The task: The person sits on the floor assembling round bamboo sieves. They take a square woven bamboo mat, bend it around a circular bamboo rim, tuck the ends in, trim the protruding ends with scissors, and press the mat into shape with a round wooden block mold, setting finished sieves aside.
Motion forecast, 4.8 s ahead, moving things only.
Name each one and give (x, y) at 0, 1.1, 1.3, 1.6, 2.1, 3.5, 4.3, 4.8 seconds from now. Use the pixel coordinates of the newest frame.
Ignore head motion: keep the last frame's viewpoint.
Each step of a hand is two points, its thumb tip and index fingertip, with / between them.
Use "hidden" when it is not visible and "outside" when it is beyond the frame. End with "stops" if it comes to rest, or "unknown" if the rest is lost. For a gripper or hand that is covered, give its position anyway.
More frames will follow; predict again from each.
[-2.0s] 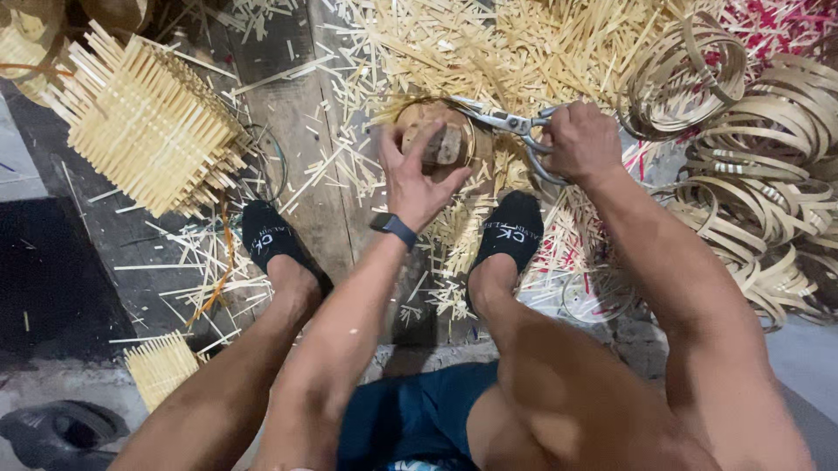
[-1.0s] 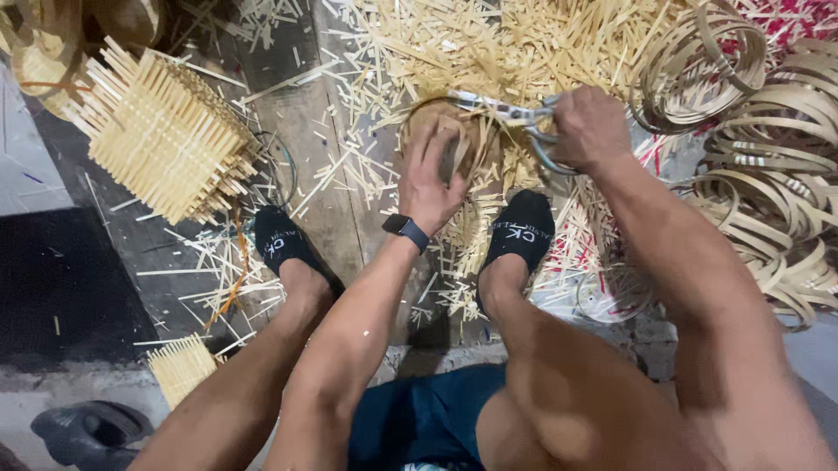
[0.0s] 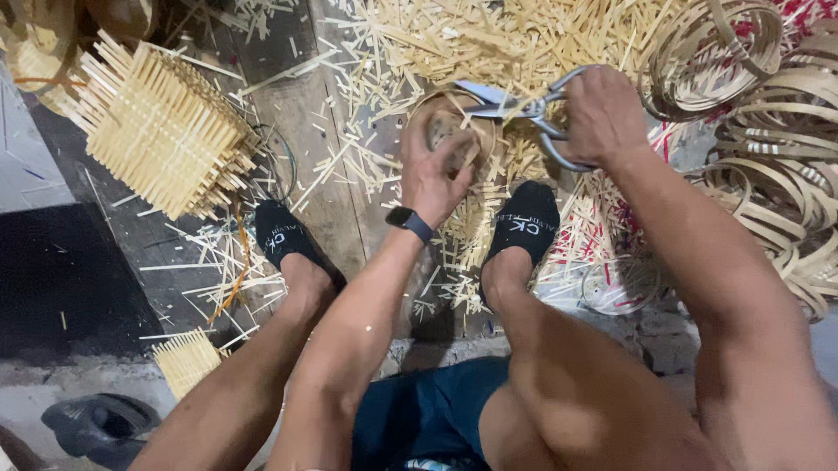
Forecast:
large metal scissors: (530, 109) (550, 107) (591, 87) stops
round wooden block mold: (448, 136) (449, 138) (450, 143) (468, 163) (459, 154) (510, 158) (433, 145) (433, 145)
round bamboo sieve: (448, 132) (448, 138) (451, 141) (470, 144) (459, 161) (307, 37) hidden hidden
left hand: (468, 169)/(468, 136) (456, 168)/(462, 134) (419, 110)/(409, 105) (450, 124)/(451, 110) (419, 157)/(429, 154) (233, 47)/(284, 60) (277, 149)/(236, 114) (202, 155)/(199, 146)
right hand: (546, 130)/(582, 105) (574, 128)/(588, 127) (580, 123)/(621, 104) (510, 144)/(517, 128) (493, 162)/(490, 165) (529, 172)/(509, 144) (476, 158)/(474, 152) (497, 158)/(489, 165)

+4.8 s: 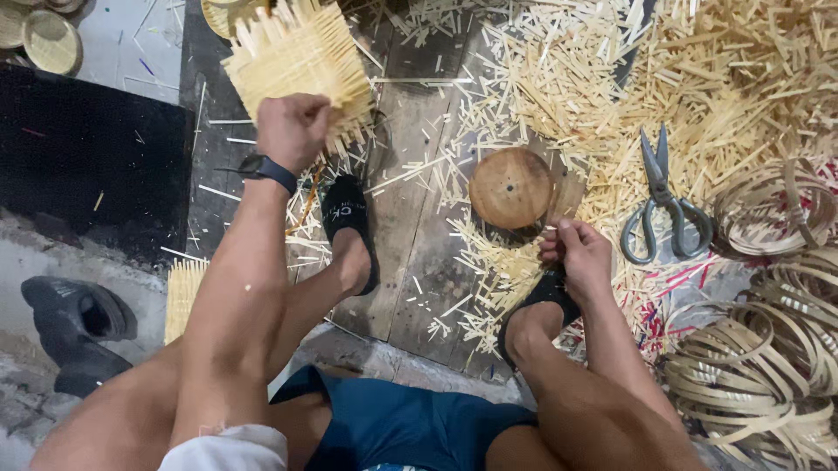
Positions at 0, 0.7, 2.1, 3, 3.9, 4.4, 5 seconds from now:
square woven bamboo mat: (296, 72) (516, 185) stops
bamboo rim hoop: hidden hidden (701, 224) (578, 330) (547, 316) (548, 243) (524, 187)
left hand: (328, 111)/(329, 103) (495, 236)/(516, 225) (606, 192)/(615, 166) (543, 230)/(550, 264) (523, 165)/(559, 235) (518, 154)/(513, 177) (487, 156)/(484, 153)
right hand: (563, 222)/(552, 225) (574, 201)/(558, 195) (693, 204)/(711, 205) (605, 288)/(627, 261) (542, 251)/(559, 257) (635, 196)/(605, 218) (569, 189)/(576, 186)

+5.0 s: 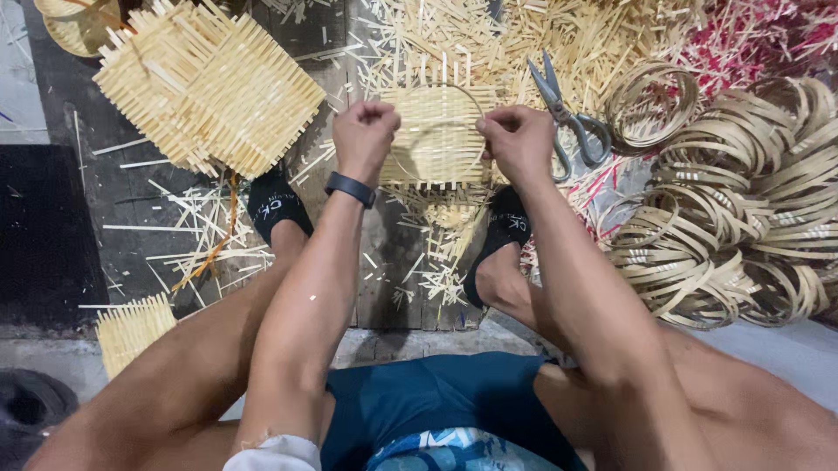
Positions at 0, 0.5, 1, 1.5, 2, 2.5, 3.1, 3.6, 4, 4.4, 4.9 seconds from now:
large metal scissors: (562, 115) (562, 115) (562, 115) (562, 115) (562, 115) (562, 115) (562, 115) (566, 118) (562, 135) (548, 147) (532, 153)
round wooden block mold: hidden hidden hidden hidden hidden hidden hidden (431, 137) (449, 135) stops
square woven bamboo mat: (437, 131) (437, 131) (437, 131) (437, 131) (437, 131) (439, 114) (434, 131) (446, 133) (463, 109) stops
left hand: (396, 112)/(393, 110) (391, 139)/(382, 132) (393, 136)/(384, 127) (396, 138)/(386, 132) (403, 106)/(401, 103) (435, 91)/(429, 104) (430, 103)/(427, 91) (439, 185)/(452, 173) (447, 156)/(461, 116) (442, 177)/(447, 118) (459, 163)/(456, 118)
right hand: (479, 123)/(484, 120) (468, 133)/(474, 126) (469, 131)/(475, 124) (471, 129)/(475, 125) (452, 153)/(454, 168) (447, 166)/(450, 178) (512, 87)/(520, 114) (564, 170)/(581, 151) (556, 176)/(571, 160) (518, 171)/(529, 178) (522, 177)/(551, 171)

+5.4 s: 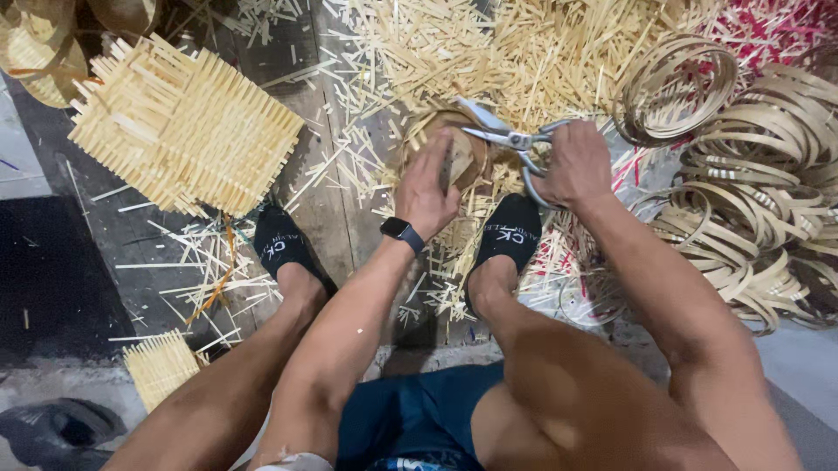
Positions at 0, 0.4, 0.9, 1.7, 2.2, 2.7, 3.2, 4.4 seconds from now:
large metal scissors: (519, 140) (510, 139) (507, 134) (520, 136) (504, 129) (518, 136) (509, 136) (579, 106)
round wooden block mold: (450, 153) (452, 159) (433, 154) (442, 152) (441, 156) (439, 161) (436, 162) (440, 167)
square woven bamboo mat: (445, 148) (447, 155) (429, 148) (438, 147) (439, 152) (435, 156) (431, 157) (439, 163)
left hand: (449, 183)/(440, 128) (438, 182)/(461, 137) (459, 178)/(455, 143) (456, 188)/(466, 156) (455, 181)/(430, 129) (436, 182)/(436, 136) (460, 183)/(430, 137) (417, 134)/(413, 134)
right hand: (535, 166)/(560, 143) (537, 160)/(558, 141) (534, 149)/(551, 134) (533, 157)/(569, 133) (529, 151)/(556, 127) (530, 154)/(560, 132) (526, 151)/(554, 129) (563, 147)/(601, 121)

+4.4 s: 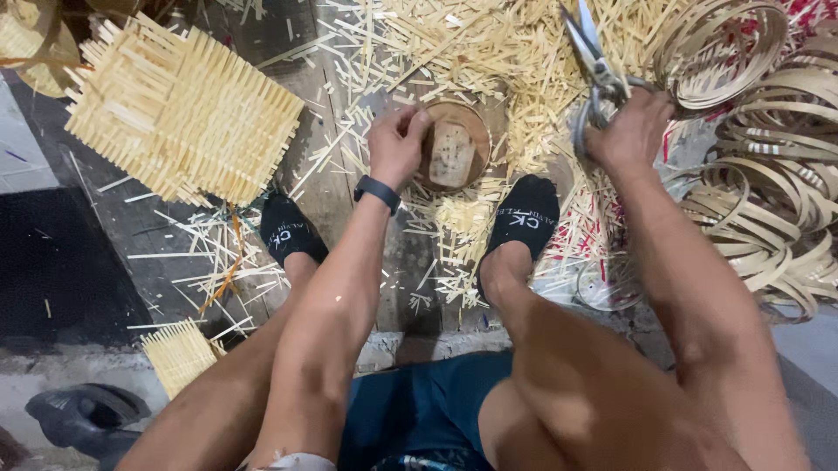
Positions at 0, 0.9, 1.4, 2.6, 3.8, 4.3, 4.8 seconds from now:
large metal scissors: (602, 76) (587, 85) stops
round wooden block mold: (450, 148) (448, 139) (462, 156) (454, 148) (433, 150) (433, 150) hidden
square woven bamboo mat: (228, 120) (228, 120) (228, 120) (228, 120) (209, 113) (287, 80) (433, 148)
left hand: (425, 113)/(421, 112) (421, 171)/(426, 166) (425, 164)/(422, 147) (413, 126)/(411, 129) (278, 173)/(228, 132) (320, 178)/(324, 136) (393, 160)/(374, 144)
right hand: (583, 123)/(627, 92) (482, 156)/(485, 162) (490, 145)/(489, 160) (493, 158)/(469, 144) (492, 158)/(484, 167) (511, 136)/(488, 143) (482, 151)/(488, 147)

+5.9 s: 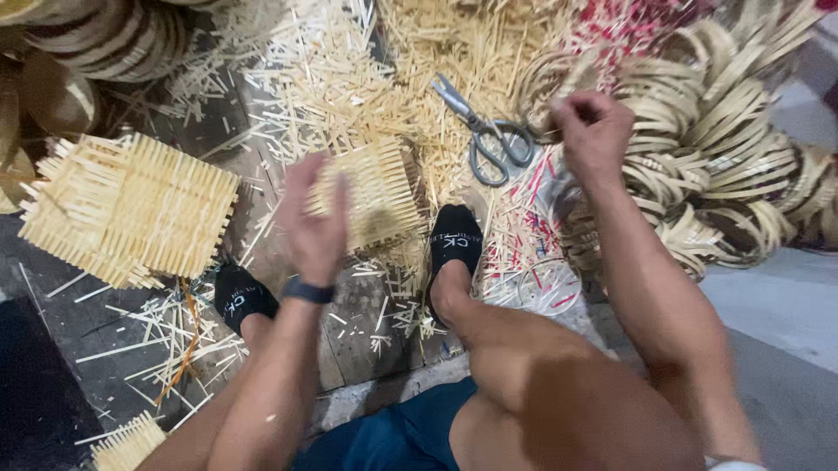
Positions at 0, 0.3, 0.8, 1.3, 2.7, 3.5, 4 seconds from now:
bamboo rim hoop: (557, 98) (518, 158) (436, 317) (346, 206) (364, 195) stops
left hand: (343, 184)/(326, 161) (447, 180)/(460, 159) (323, 179)/(383, 233) (259, 181)/(301, 180) (318, 188)/(316, 186) (323, 196)/(317, 195) (324, 192)/(320, 194)
right hand: (550, 105)/(553, 107) (454, 223)/(485, 195) (387, 261)/(372, 253) (401, 140)/(388, 165) (394, 173)/(397, 169) stops

